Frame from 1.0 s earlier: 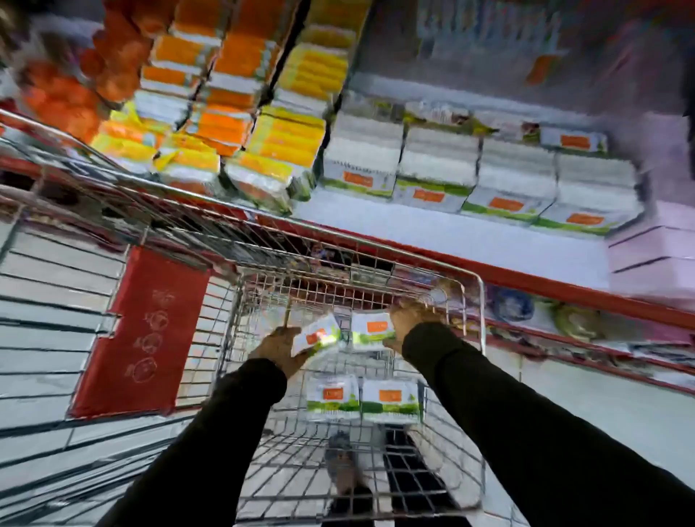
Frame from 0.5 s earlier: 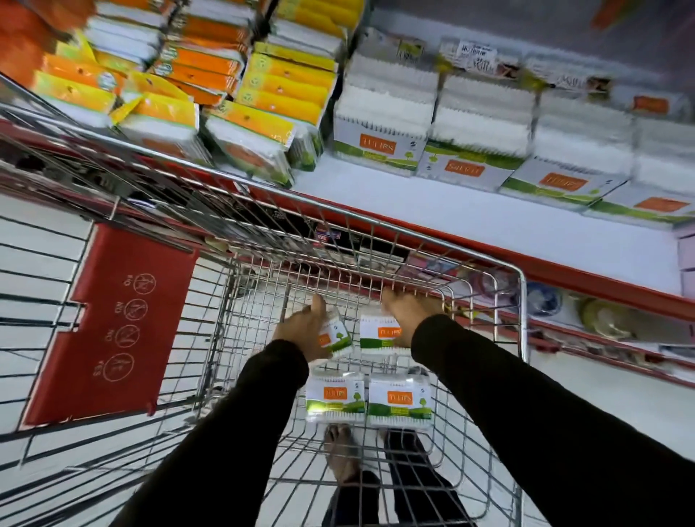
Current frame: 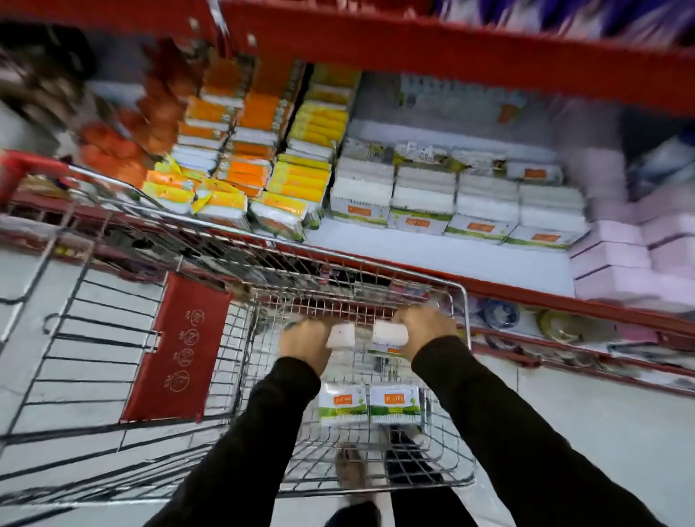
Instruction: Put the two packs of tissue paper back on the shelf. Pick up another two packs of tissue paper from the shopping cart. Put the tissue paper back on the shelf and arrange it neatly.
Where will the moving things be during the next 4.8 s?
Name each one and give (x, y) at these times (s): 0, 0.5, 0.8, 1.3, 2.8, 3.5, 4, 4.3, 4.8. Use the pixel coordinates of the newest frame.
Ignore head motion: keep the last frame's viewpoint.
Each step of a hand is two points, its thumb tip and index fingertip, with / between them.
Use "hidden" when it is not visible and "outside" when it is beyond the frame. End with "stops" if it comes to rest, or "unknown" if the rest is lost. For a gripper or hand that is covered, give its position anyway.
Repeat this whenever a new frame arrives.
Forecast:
white and green tissue pack: (339, 337) (372, 226) (372, 238) (353, 235) stops
white and green tissue pack: (389, 337) (430, 235) (407, 244) (417, 244) (417, 244) (417, 244) (417, 244) (417, 244) (421, 239)
white and green tissue pack: (342, 403) (342, 403) (342, 403) (342, 403) (441, 316) (503, 259) (493, 252) (484, 253) (490, 240)
white and green tissue pack: (394, 403) (394, 403) (394, 403) (394, 403) (518, 315) (549, 263) (562, 261) (552, 263) (555, 250)
left hand: (321, 342)/(323, 333) (341, 223)/(369, 200) (341, 227)/(367, 213) (362, 305)/(370, 280) (425, 324)/(435, 285) (487, 262)/(502, 236) (491, 260)/(468, 259) (469, 247)/(453, 263) (473, 229)/(459, 249)
right hand: (407, 344)/(396, 330) (467, 244)/(440, 217) (441, 243)/(423, 229) (402, 316)/(401, 301) (535, 327)/(520, 291) (574, 269)/(550, 242) (590, 267)/(565, 271) (611, 259)/(560, 274) (598, 239)/(567, 259)

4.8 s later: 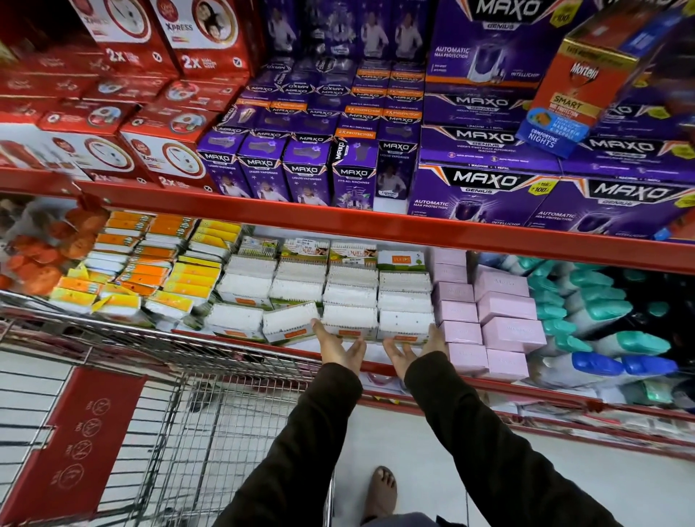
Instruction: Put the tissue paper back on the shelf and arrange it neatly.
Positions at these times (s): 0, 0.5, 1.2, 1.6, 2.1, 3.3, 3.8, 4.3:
white and green tissue pack: (233, 321) (233, 321) (233, 321) (233, 321) (232, 319) (214, 302) (224, 304) (235, 308)
white and green tissue pack: (291, 323) (291, 322) (291, 312) (290, 313) (281, 312) stops
white and green tissue pack: (350, 322) (348, 321) (348, 321) (346, 318) (344, 319) (335, 316) (347, 316) (344, 319)
left hand: (317, 318)/(324, 331) (278, 327)/(286, 337) (258, 302)/(271, 318) (258, 299)/(273, 313) (227, 326)/(238, 338) (261, 287)/(249, 256) (270, 297)/(266, 266) (328, 308)/(324, 277)
right hand: (427, 320)/(418, 334) (421, 325)/(419, 337) (388, 316)/(363, 345) (385, 307)/(351, 329) (378, 317)/(347, 341) (291, 294)/(302, 272) (303, 293)/(318, 265) (369, 302)/(384, 277)

